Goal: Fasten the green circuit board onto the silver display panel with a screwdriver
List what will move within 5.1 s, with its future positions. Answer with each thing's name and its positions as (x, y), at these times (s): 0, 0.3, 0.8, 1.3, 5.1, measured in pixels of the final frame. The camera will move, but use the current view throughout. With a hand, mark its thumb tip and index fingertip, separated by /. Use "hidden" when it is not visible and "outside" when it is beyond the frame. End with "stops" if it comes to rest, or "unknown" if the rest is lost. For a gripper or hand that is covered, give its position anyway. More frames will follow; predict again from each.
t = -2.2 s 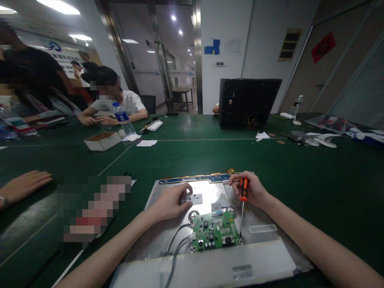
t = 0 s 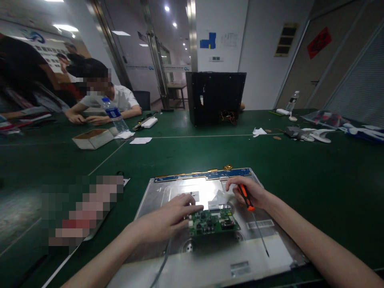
left hand: (191, 221)/(205, 214) (186, 228)/(203, 214) (194, 246)/(203, 213) (190, 212)/(193, 200) unknown

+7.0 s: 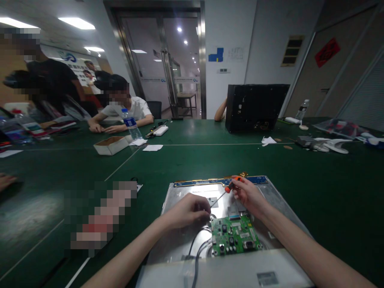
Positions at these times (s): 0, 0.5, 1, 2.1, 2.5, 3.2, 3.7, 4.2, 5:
orange and black screwdriver: (227, 190) (226, 192) (224, 193) (227, 197) (225, 199) (223, 200) stops
left hand: (208, 215)/(209, 217) (214, 222)/(214, 224) (214, 222)/(216, 226) (214, 222)/(216, 223) (213, 221)/(215, 223) stops
right hand: (230, 180)/(233, 179) (229, 180)/(231, 176) (228, 182)/(230, 177) (226, 195)/(229, 175) (226, 198)/(229, 179) (222, 204)/(228, 180) stops

